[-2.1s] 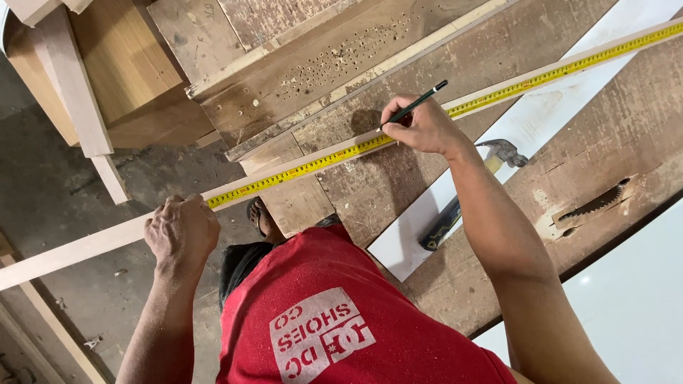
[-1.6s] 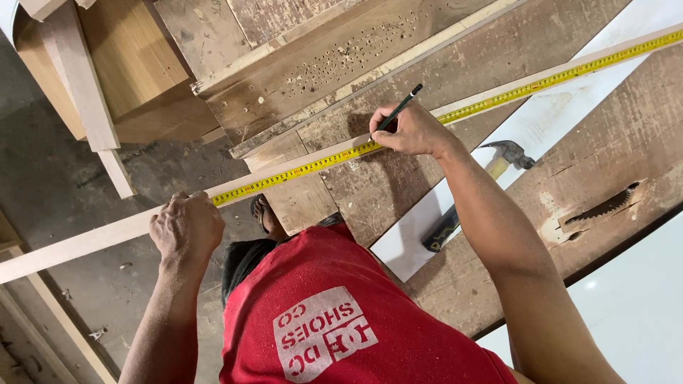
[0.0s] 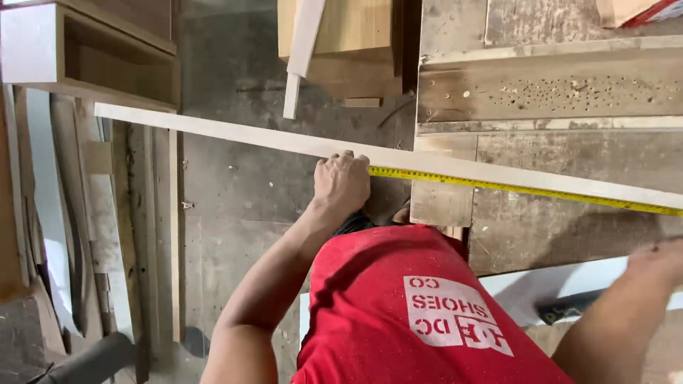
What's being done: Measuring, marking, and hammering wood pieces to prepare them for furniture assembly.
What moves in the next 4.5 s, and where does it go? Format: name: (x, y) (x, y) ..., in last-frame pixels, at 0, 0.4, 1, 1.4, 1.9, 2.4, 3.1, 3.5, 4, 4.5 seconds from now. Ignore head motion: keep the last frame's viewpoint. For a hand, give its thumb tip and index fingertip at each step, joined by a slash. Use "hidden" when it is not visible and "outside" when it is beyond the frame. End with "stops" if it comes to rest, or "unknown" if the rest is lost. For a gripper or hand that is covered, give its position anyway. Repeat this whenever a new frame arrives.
long pale wood strip: (411, 161) (440, 171) (466, 171) (463, 171) (452, 166) stops
tape measure with yellow blade: (374, 171) (370, 171) (379, 163) (378, 161) (393, 187) (398, 205) (334, 186) (320, 182) (435, 201) (395, 181)
dark pencil: hidden outside outside outside outside hidden hidden hidden (458, 188) (396, 173)
left hand: (358, 173)/(359, 169) (359, 177)/(358, 174) (360, 163)/(357, 164) (359, 162)/(359, 162) (392, 194)/(389, 193) (394, 199)/(397, 198) (331, 169)/(334, 167) (313, 156)/(309, 161) (129, 121)/(134, 127) (155, 114)/(160, 120)
right hand: (680, 220)/(676, 211) outside outside outside outside outside (303, 203)/(328, 142) (300, 201)/(307, 149) (448, 218)/(456, 179) (397, 201)/(400, 166)

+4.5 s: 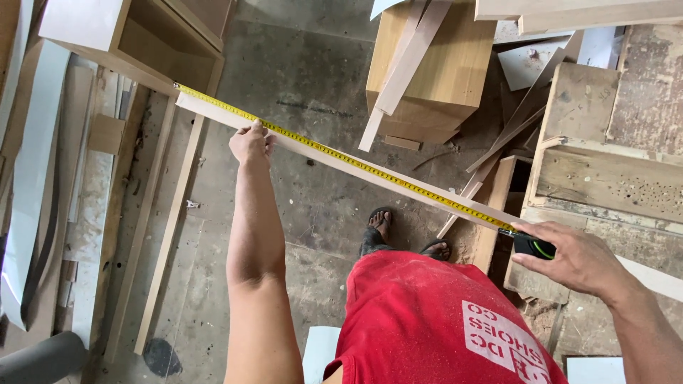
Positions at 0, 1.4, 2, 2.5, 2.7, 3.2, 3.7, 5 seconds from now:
long pale wood strip: (480, 215) (522, 228) (525, 229) (530, 232) (530, 232) (530, 232) (530, 232) outside
tape measure with yellow blade: (533, 245) outside outside outside outside outside (673, 317) (674, 357)
dark pencil: (514, 234) outside outside outside outside outside hidden outside
left hand: (259, 119)/(259, 126) (305, 147)/(312, 145) (314, 149)/(322, 147) (313, 142)/(307, 138) (359, 157)/(356, 148) (365, 162)/(364, 157) (390, 210)/(404, 188) (504, 209)/(479, 182)
right hand: (518, 262)/(516, 227) outside outside outside outside outside (668, 347)/(679, 285) (667, 342)/outside

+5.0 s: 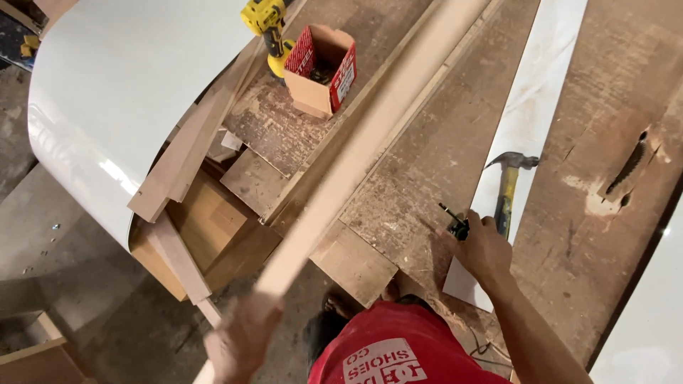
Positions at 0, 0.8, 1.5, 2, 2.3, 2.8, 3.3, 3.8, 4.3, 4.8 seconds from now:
long pale wood strip: (357, 149) (140, 47) (180, 1) (87, 79) stops
tape measure with yellow blade: (459, 227) (452, 228) (446, 223) (308, 127) (310, 33) (315, 63) (318, 62) (321, 64) hidden hidden
dark pencil: (449, 213) (455, 216) (456, 207) (330, 104) (325, 16) (332, 38) (331, 54) (332, 59) hidden hidden
red cardboard box: (320, 71) (320, 71) (320, 71) (320, 71) (320, 71) (320, 71) (317, 66) (317, 65) (278, 35) (278, 35)
yellow cordless drill: (270, 32) (270, 32) (270, 32) (270, 32) (270, 32) (270, 32) (270, 32) (270, 32) outside outside
large glossy white laminate sheet: (123, 91) (123, 91) (123, 91) (123, 91) (123, 91) (123, 91) (109, 24) (91, 15) (79, 39) (79, 39)
wide plywood strip: (176, 160) (176, 160) (176, 160) (176, 160) (176, 160) (176, 160) (125, 134) (123, 117) (139, 107) (139, 107)
narrow wooden batten: (211, 123) (211, 123) (211, 123) (211, 123) (211, 123) (211, 123) (194, 61) (190, 60) (178, 81) (178, 81)
left hand: (282, 305)/(252, 312) (127, 136)/(110, 149) (157, 96)/(137, 94) (210, 148)/(212, 116) (199, 142)/(208, 116) (191, 138)/(198, 114) (159, 118)/(170, 95) (193, 112)/(188, 92) (173, 137)/(172, 122) (243, 221)/(246, 204)
right hand: (440, 232)/(467, 212) (433, 229)/(471, 215) (421, 217)/(459, 222) (295, 116)/(316, 118) (291, 21)/(341, 36) (308, 66)/(340, 46) (307, 103)/(324, 85) (309, 94)/(316, 100) (273, 62)/(278, 63) (456, 180)/(486, 184)

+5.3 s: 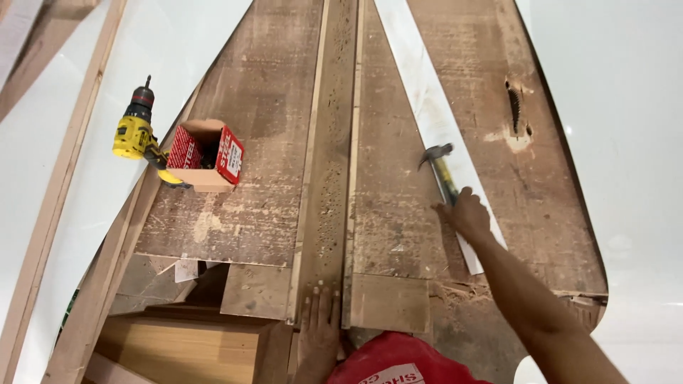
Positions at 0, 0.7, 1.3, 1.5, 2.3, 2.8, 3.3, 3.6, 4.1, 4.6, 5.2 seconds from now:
claw hammer: (446, 179) (465, 177) (382, 181) (359, 192) (282, 163) (295, 165) (369, 202) stops
wooden T-shaped saw fence: (331, 149) (316, 166) (313, 198) (310, 193) (242, 180) (248, 181) (252, 190) (252, 198) (248, 199) (254, 174) (243, 217)
narrow white laminate strip: (429, 101) (429, 101) (429, 101) (429, 101) (429, 101) (429, 101) (429, 101) (461, 141) (417, 158) (333, 163) (323, 212)
left hand: (336, 319)/(337, 293) (319, 314)/(291, 286) (296, 339)/(309, 303) (303, 354)/(312, 317) (247, 326)/(250, 281) (254, 324)/(249, 282) (267, 281)/(251, 283) (263, 278)/(253, 281) (267, 275)/(252, 282) (271, 280)/(256, 273) outside
right hand: (436, 202)/(466, 197) (456, 203)/(467, 211) (372, 200)/(378, 207) (347, 209)/(351, 210) (262, 175)/(272, 174) (283, 177)/(292, 182) (420, 210)/(446, 188) (463, 214)/(494, 199) (437, 201)/(441, 191) (324, 316)/(337, 297) outside

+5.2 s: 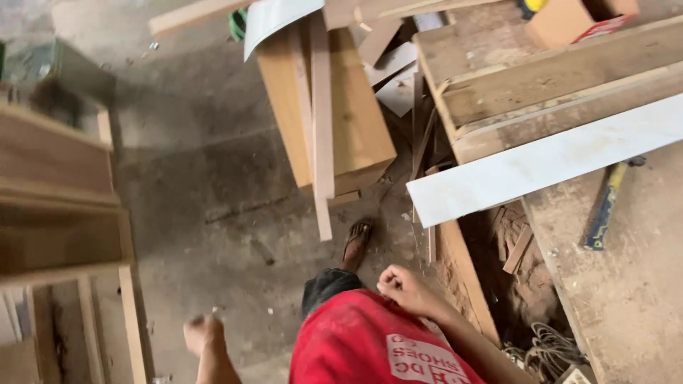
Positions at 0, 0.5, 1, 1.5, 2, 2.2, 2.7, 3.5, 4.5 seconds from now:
long pale wood strip: (197, 13) (197, 13) (197, 13) (197, 13) (197, 13) outside outside outside outside
large glossy white laminate sheet: (275, 19) (275, 19) (275, 19) (275, 19) (275, 19) (275, 19) (275, 19) (275, 19) outside
right hand: (378, 285)/(381, 288) (299, 279)/(304, 280) (185, 164)/(195, 167) (235, 33)/(240, 43) outside outside outside outside outside

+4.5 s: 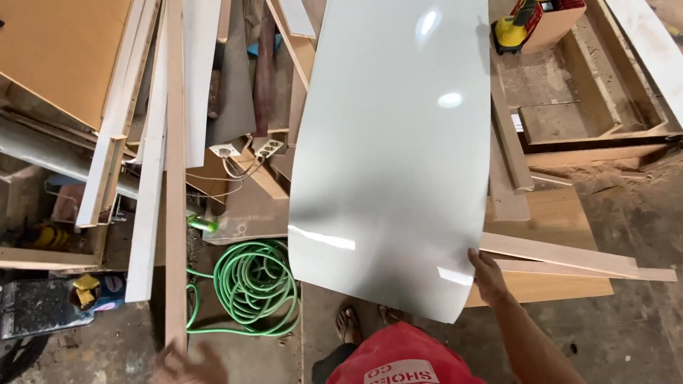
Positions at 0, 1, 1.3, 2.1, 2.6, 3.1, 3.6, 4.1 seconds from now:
large glossy white laminate sheet: (395, 139) (391, 153) (391, 176) (345, 185) (306, 215) (324, 219) (335, 252) (339, 261)
left hand: (198, 339)/(168, 337) (301, 222)/(282, 223) (288, 202)/(265, 202) (221, 221)/(203, 223) (182, 277)/(165, 278) (214, 324)/(222, 329) (230, 370)/(216, 360) (233, 368)/(224, 364)
right hand: (467, 245)/(468, 250) (489, 248)/(492, 243) (487, 245)/(493, 233) (435, 270)/(448, 249) (406, 291)/(422, 266) (424, 304)/(433, 299) (429, 370)/(450, 373) (431, 379)/(456, 369)

